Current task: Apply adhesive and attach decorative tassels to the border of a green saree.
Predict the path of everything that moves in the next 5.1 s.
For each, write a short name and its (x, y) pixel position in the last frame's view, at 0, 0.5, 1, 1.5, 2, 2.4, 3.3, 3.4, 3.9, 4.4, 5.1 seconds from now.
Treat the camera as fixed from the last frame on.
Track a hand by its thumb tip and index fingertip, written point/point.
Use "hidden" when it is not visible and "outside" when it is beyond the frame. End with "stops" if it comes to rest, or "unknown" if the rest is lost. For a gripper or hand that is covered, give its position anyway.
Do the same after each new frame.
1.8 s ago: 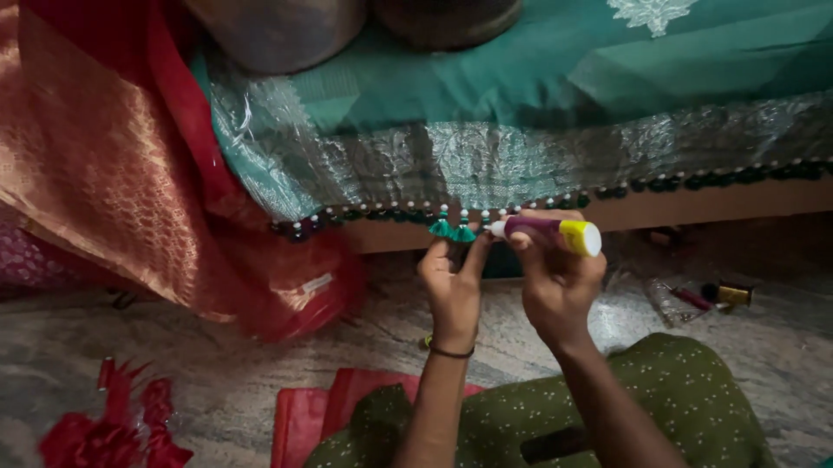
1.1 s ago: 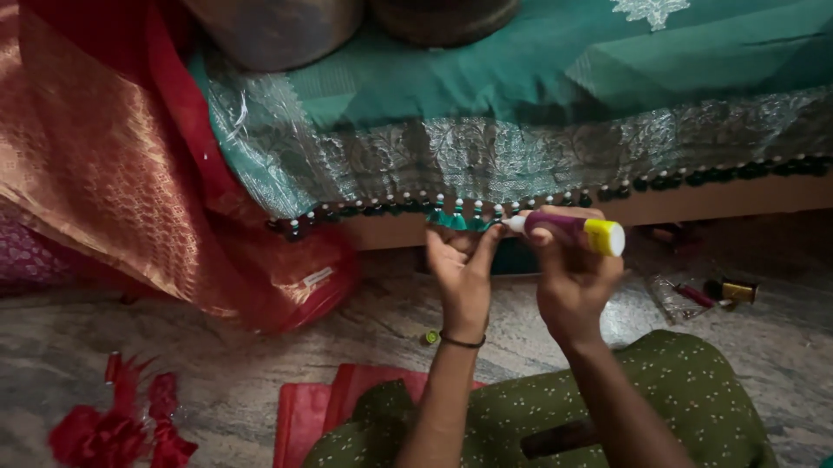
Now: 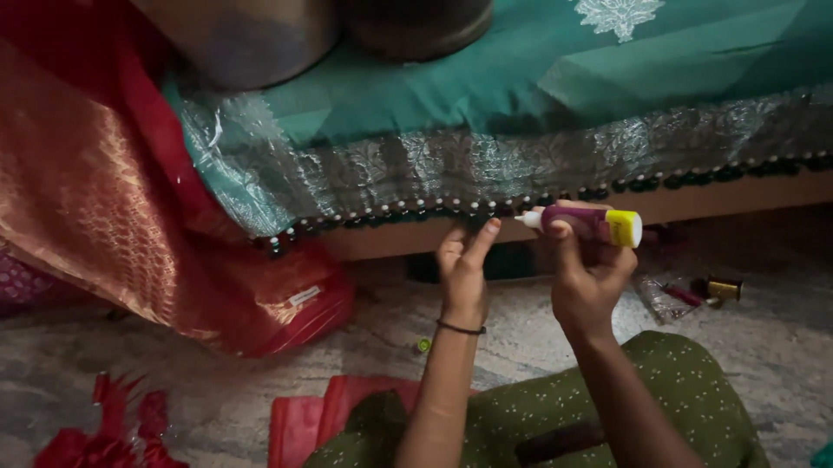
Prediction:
purple and yellow glue bottle: (582, 224) (559, 226) (569, 227) (575, 222) (565, 228) (575, 231) (567, 229) (566, 229) (550, 236) (591, 225) (589, 221)
left hand: (491, 224)/(485, 222) (496, 230)/(497, 224) (498, 231)/(497, 224) (498, 232)/(471, 227) (502, 231)/(467, 244) (492, 222)/(463, 228) (505, 236)/(500, 225) (506, 235)/(500, 225) (501, 233)/(496, 224) (504, 225)/(499, 214) (500, 224)/(491, 210)
right hand: (559, 221)/(565, 205) (530, 228)/(539, 211) (543, 226)/(548, 209) (550, 224)/(556, 207) (535, 228)/(546, 213) (543, 227)/(555, 212) (542, 230)/(550, 215) (540, 229)/(548, 214) (527, 229)/(535, 219) (566, 225)/(571, 210) (567, 222)/(570, 206)

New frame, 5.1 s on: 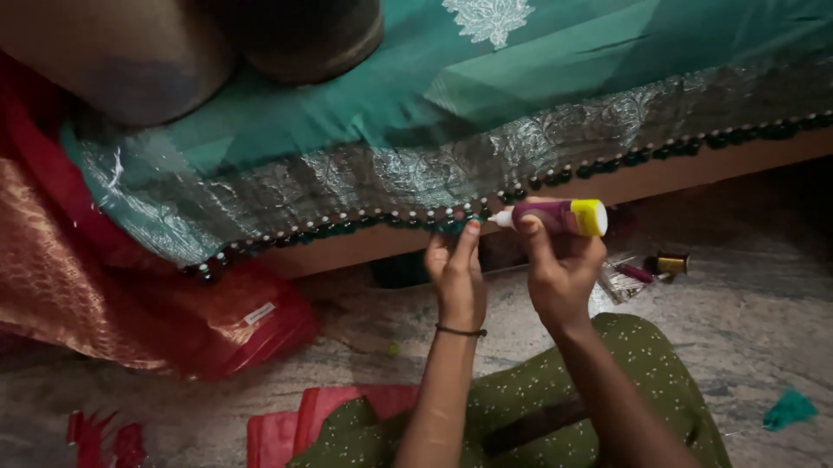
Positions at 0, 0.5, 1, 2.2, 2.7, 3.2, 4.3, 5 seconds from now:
purple and yellow glue bottle: (552, 217) (532, 215) (531, 216) (545, 221) (558, 219) (570, 213) (580, 224) (589, 226)
left hand: (470, 224)/(461, 211) (475, 226)/(472, 215) (477, 228)/(473, 217) (487, 228)/(481, 217) (490, 224)/(483, 212) (489, 225)/(481, 211) (498, 230)/(489, 219) (487, 225)/(482, 220)
right hand: (531, 219)/(533, 203) (508, 218)/(514, 203) (509, 219)/(514, 205) (520, 223)/(524, 209) (537, 221)/(544, 208) (549, 216)/(550, 203) (550, 224)/(560, 208) (562, 223)/(572, 208)

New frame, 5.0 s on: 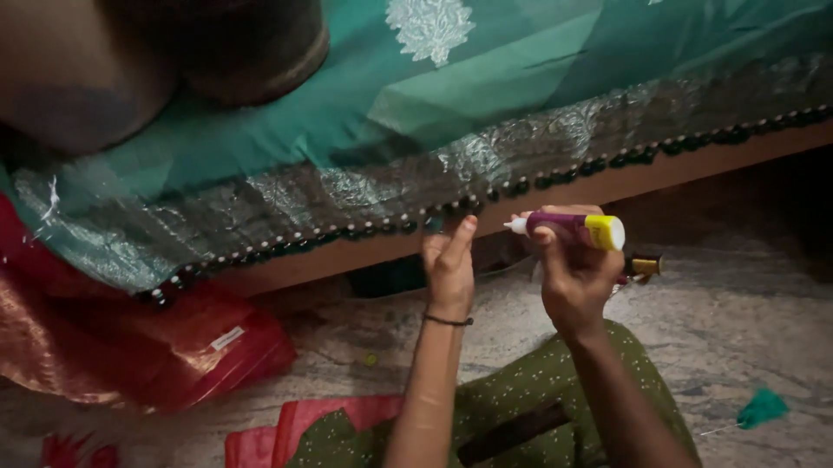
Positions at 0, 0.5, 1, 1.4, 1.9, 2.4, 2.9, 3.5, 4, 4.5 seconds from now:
purple and yellow glue bottle: (568, 229) (556, 228) (551, 222) (565, 221) (562, 220) (557, 222) (561, 220) (578, 211) (562, 212) (561, 211)
left hand: (470, 229)/(465, 223) (492, 233)/(489, 221) (491, 230)/(487, 218) (486, 222)/(486, 216) (494, 228)/(490, 220) (496, 232)/(492, 227) (498, 229)/(493, 223) (496, 222)/(458, 199) stops
right hand: (541, 226)/(550, 210) (530, 228)/(537, 213) (523, 224)/(533, 207) (539, 220)/(548, 206) (536, 221)/(543, 208) (532, 223)/(539, 209) (537, 222)/(542, 209) (556, 213)/(558, 201) (538, 216)/(543, 202) (536, 214)/(542, 199)

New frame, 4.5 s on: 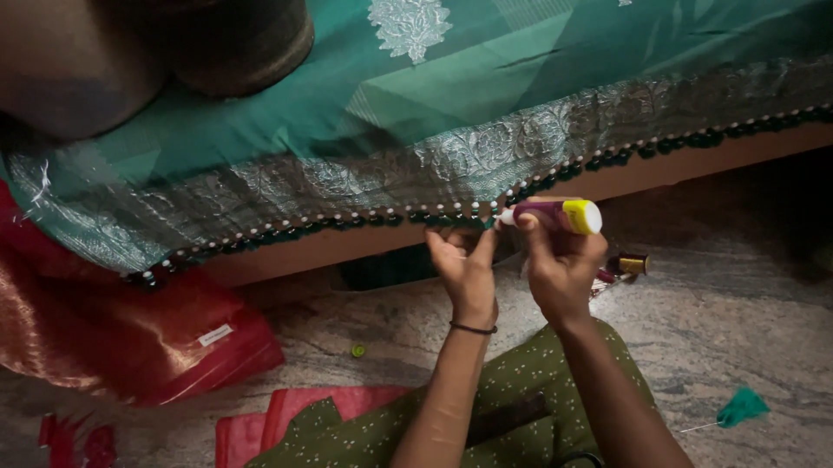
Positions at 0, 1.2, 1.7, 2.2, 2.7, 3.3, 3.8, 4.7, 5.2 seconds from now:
purple and yellow glue bottle: (551, 216) (530, 184) (528, 187) (544, 182) (545, 184) (538, 186) (571, 190) (549, 186) (552, 188)
left hand: (493, 226)/(455, 207) (474, 198)/(473, 188) (476, 197)/(473, 189) (472, 205)/(468, 194) (475, 204)/(470, 192) (474, 205)/(469, 193) (453, 199)/(458, 183) (490, 203)/(488, 191) (491, 203)/(489, 194)
right hand: (526, 218)/(532, 204) (510, 188)/(511, 177) (504, 190)/(513, 176) (521, 184)/(521, 175) (523, 184)/(522, 177) (515, 188)/(522, 175) (552, 189)/(553, 180) (526, 190)/(530, 178) (528, 189)/(534, 176)

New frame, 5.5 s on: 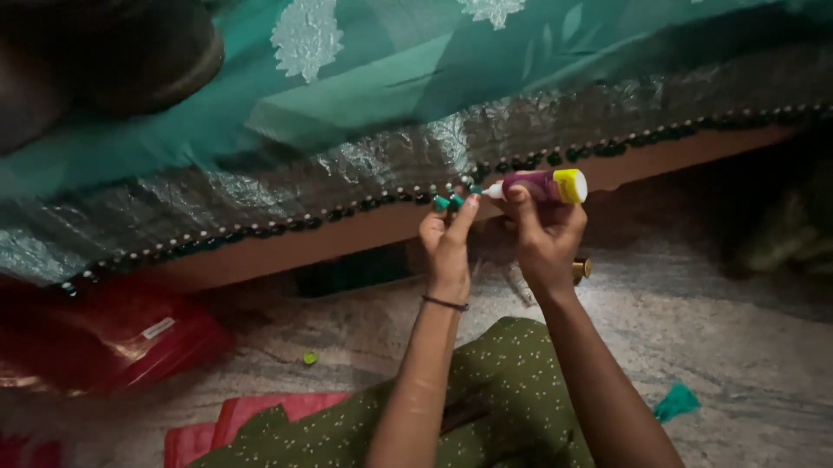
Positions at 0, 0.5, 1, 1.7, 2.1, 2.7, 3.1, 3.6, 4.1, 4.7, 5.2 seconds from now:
purple and yellow glue bottle: (538, 187) (524, 189) (545, 191) (537, 193) (542, 196) (545, 190) (542, 193) (569, 184) (561, 187) (585, 187) (569, 189)
left hand: (470, 203)/(469, 196) (471, 205)/(471, 200) (471, 204)/(462, 190) (479, 206)/(479, 199) (483, 205)/(480, 199) (487, 207)/(488, 199) (489, 208)/(490, 204) (497, 201)/(488, 194) (504, 200)/(500, 188) (510, 202)/(492, 185) (510, 202)/(504, 189)
right hand: (518, 188)/(517, 178) (501, 193)/(502, 185) (523, 190)/(523, 183) (512, 197)/(516, 185) (522, 195)/(528, 182) (525, 193)/(526, 183) (519, 194)/(523, 184) (549, 185)/(548, 177) (536, 189)/(541, 175) (564, 186)/(567, 178) (544, 191)/(550, 180)

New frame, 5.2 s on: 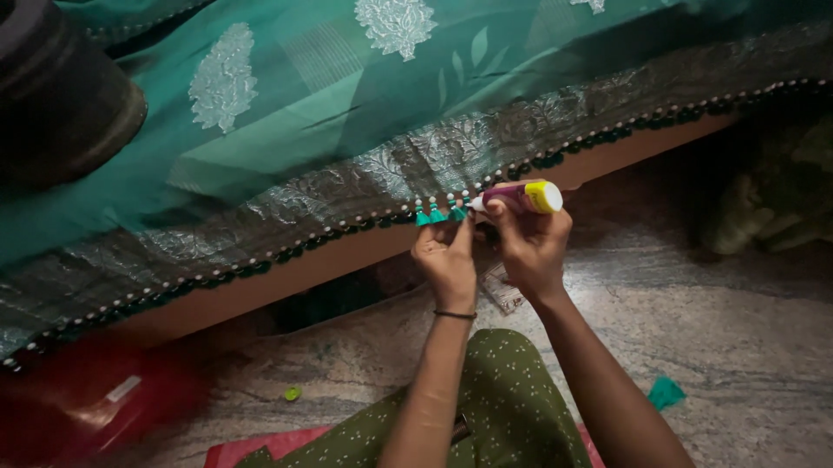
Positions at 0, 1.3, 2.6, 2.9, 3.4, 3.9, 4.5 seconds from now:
purple and yellow glue bottle: (517, 198) (521, 197) (528, 193) (550, 184) (557, 180) (537, 187) (562, 180)
right hand: (493, 203)/(498, 191) (499, 202)/(501, 190) (506, 195)/(508, 188) (530, 184)/(536, 177) (535, 182)/(533, 175) (511, 194)/(514, 181) (535, 186)/(544, 171)

